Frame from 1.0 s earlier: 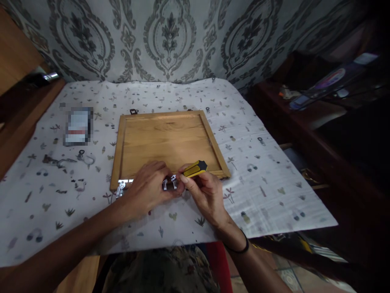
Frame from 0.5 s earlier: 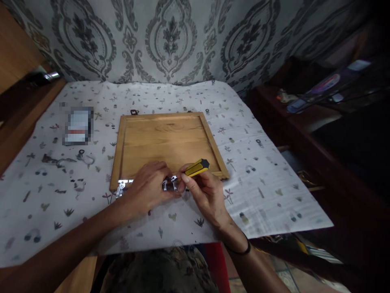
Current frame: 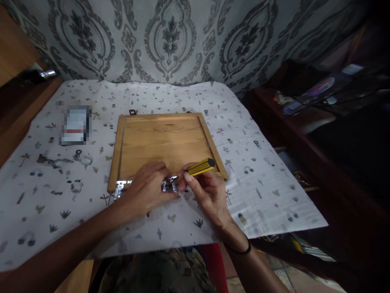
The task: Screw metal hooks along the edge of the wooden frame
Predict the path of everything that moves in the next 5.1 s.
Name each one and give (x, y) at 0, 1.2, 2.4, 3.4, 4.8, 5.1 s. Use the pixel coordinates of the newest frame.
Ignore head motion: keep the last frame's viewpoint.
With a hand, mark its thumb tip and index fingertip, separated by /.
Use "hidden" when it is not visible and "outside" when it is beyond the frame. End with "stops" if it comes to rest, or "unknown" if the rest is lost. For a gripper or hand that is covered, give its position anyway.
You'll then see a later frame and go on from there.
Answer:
yellow and black screwdriver: (199, 168) (175, 181) (187, 167) (181, 172) (176, 172) (177, 171)
right hand: (184, 173)/(182, 172) (170, 183)/(169, 189) (179, 173)/(183, 176) (171, 175)/(182, 180) (162, 178)/(173, 183) (166, 179)/(173, 182)

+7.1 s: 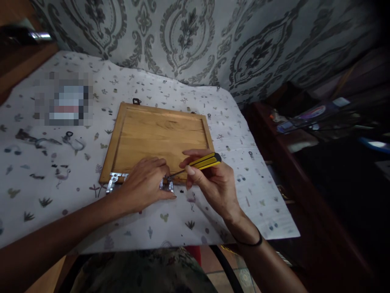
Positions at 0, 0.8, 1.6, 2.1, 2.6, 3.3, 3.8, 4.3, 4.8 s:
yellow and black screwdriver: (200, 163) (200, 168) (199, 161) (197, 159) (196, 161) (198, 166) (193, 162) (192, 164) (201, 164)
right hand: (186, 166)/(184, 155) (188, 170)/(191, 169) (190, 168)/(196, 153) (200, 160)/(203, 146) (204, 158)/(198, 145) (194, 166)/(197, 159) (187, 164)/(191, 157) (184, 171)/(190, 160) (201, 159)/(201, 158)

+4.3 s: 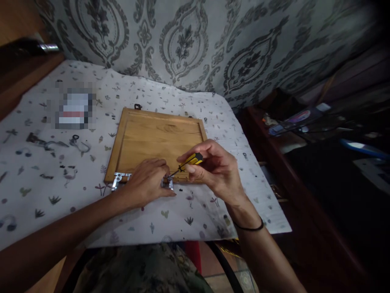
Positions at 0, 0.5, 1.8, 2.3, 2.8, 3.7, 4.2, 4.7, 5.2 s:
yellow and black screwdriver: (190, 162) (198, 162) hidden (194, 160) (194, 162) (200, 161) (201, 161) (205, 159) (208, 158)
small metal screw: hidden hidden hidden hidden hidden hidden hidden (109, 180) (170, 173)
left hand: (173, 193)/(168, 179) (173, 193)/(166, 179) (125, 182)/(125, 182) (17, 183)/(33, 178) (60, 173)/(68, 174) unknown
right hand: (183, 167)/(188, 159) (197, 158)/(198, 157) unknown

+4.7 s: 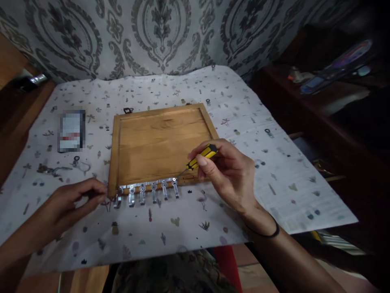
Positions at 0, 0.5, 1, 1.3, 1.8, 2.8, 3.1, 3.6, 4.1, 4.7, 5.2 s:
yellow and black screwdriver: (200, 159) (204, 157) (208, 156) (210, 156) (209, 155) (210, 156) (213, 157) (211, 157) (205, 158) (203, 159) (204, 170)
small metal screw: (109, 198) (171, 177) (176, 180) hidden hidden (177, 181) stops
left hand: (104, 197)/(102, 201) (171, 174)/(169, 179) (178, 178)/(177, 181) (180, 179)/(178, 183) (184, 181)/(180, 186) (177, 182)/(181, 185) (178, 182)/(181, 186) (180, 192)/(178, 178) (179, 195)/(169, 181) (179, 197)/(170, 183) (178, 197)/(168, 184)
right hand: (194, 156)/(195, 157) (197, 158)/(197, 157) (198, 161)/(198, 159) (201, 158)/(199, 159) (201, 160)/(199, 160) (204, 158)/(203, 160) (209, 158)/(204, 160) (203, 160)/(202, 160) (199, 156)/(200, 157) (194, 160)/(197, 158) (197, 169)/(198, 166)

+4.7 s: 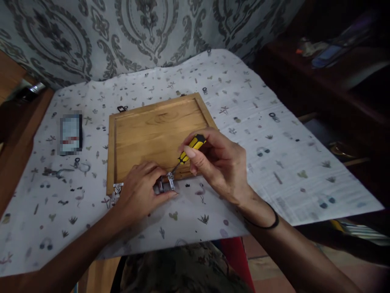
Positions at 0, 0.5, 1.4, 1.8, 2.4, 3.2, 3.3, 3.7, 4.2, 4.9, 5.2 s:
yellow and black screwdriver: (190, 151) (189, 162) (176, 164) (168, 161) (157, 164) (155, 164) (158, 166) (156, 171) stops
right hand: (179, 152)/(185, 150) (181, 161)/(184, 158) (165, 167)/(170, 161) (172, 162)/(165, 146) (156, 164)/(157, 153) (159, 160)/(153, 146) (158, 164)/(162, 153) (157, 169)/(158, 157) (156, 169)/(162, 160) (155, 168)/(154, 150) (152, 171)/(162, 155)

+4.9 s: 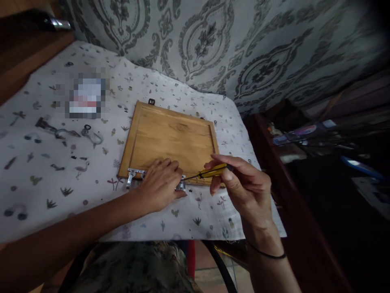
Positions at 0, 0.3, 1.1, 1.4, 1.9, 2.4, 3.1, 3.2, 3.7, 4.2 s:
right hand: (218, 170)/(214, 155) (215, 171)/(218, 162) (214, 171)/(220, 169) (213, 173)/(212, 162) (207, 174)/(211, 168) (203, 173)/(208, 169) (202, 172)/(205, 167) (205, 173)/(204, 163) (217, 164)/(216, 163) (212, 165)/(213, 165)

